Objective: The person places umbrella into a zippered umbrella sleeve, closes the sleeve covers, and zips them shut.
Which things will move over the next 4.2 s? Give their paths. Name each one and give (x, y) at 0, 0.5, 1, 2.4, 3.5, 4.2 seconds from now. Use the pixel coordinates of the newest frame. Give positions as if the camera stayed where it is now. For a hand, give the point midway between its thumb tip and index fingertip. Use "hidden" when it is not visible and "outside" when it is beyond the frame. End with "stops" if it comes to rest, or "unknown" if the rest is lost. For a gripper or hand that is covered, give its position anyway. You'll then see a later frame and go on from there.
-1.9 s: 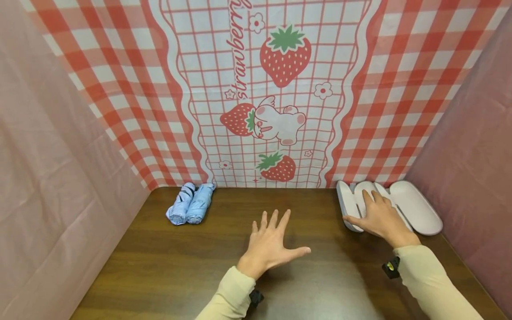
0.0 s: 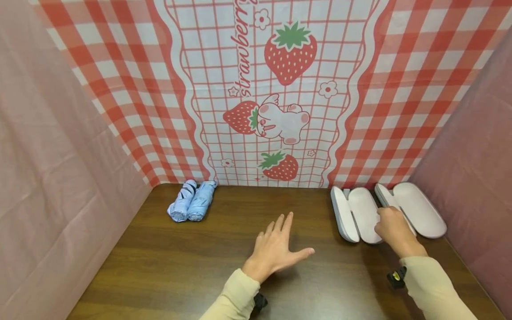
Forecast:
light blue zippered umbrella case: (356, 214) (352, 218) (345, 223) (326, 229) (321, 237) (309, 242)
left hand: (307, 228) (307, 228) (306, 227) (312, 239) (305, 233) (292, 233)
right hand: (385, 222) (378, 220) (371, 224) (348, 229) (341, 223) (330, 229)

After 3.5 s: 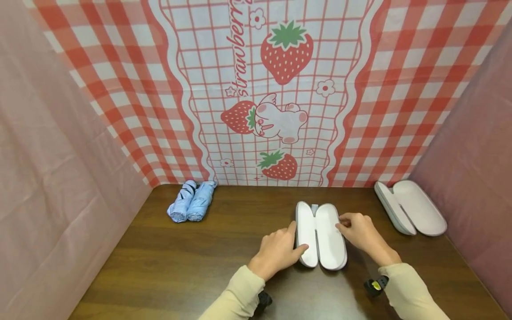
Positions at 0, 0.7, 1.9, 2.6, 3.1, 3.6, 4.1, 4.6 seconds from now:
light blue zippered umbrella case: (320, 236) (308, 242) (286, 244) (283, 244) stops
left hand: (305, 232) (291, 232) (270, 231) (267, 232) (267, 232) (266, 231) (258, 223) (236, 216)
right hand: (341, 222) (329, 228) (310, 232) (308, 230) stops

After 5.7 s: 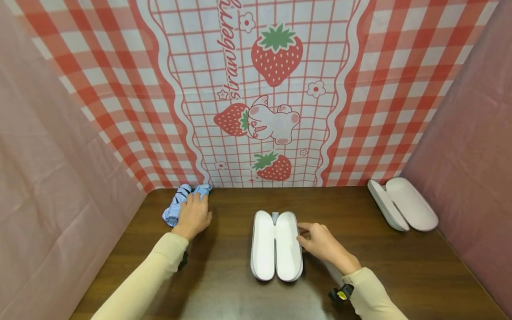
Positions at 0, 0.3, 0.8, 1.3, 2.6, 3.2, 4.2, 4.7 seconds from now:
light blue folded umbrella: (197, 204) (197, 205) (201, 207) (205, 211) (218, 223) (236, 228) (254, 233) (261, 241)
left hand: (213, 205) (211, 203) (210, 204) (212, 208) (227, 223) (244, 225) (260, 231) (268, 237)

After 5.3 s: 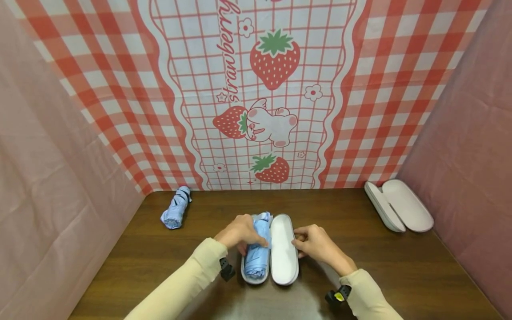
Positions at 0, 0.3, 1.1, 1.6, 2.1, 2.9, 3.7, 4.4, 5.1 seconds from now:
light blue zippered umbrella case: (270, 249) (270, 249) (268, 249) (266, 247) (265, 246) (264, 246) (264, 247) (264, 245) (265, 240)
left hand: (265, 242) (264, 240) (261, 242) (261, 240) (263, 239) (260, 236) (262, 231) (266, 233) (268, 229)
right hand: (296, 237) (297, 236) (296, 235) (289, 231) (283, 233) (278, 237) (273, 241) (275, 233) (273, 232)

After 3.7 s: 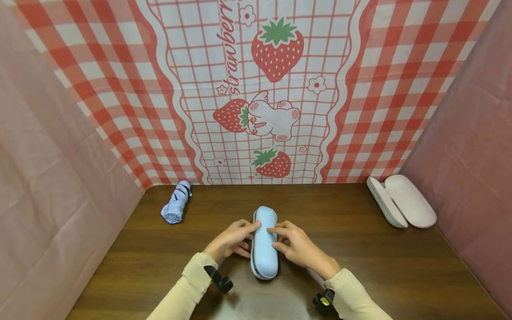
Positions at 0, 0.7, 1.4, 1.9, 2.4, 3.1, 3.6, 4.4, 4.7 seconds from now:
right hand: (274, 236) (276, 228) (274, 227) (284, 217) (285, 219) (285, 223) (286, 226) (288, 230) (288, 230)

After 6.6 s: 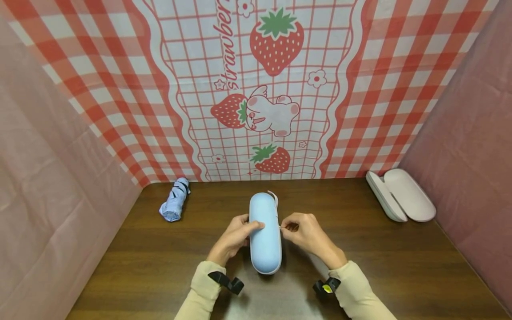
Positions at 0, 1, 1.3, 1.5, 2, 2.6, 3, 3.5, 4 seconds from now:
light blue zippered umbrella case: (265, 233) (261, 228) (261, 228) (260, 227) (259, 226) (256, 222) (251, 219) (249, 215) (248, 215)
left hand: (267, 220) (264, 217) (264, 217) (263, 216) (262, 215) (258, 211) (253, 208) (249, 205) (248, 205)
right hand: (287, 228) (284, 235) (284, 235) (284, 236) (283, 238) (283, 239) (282, 241) stops

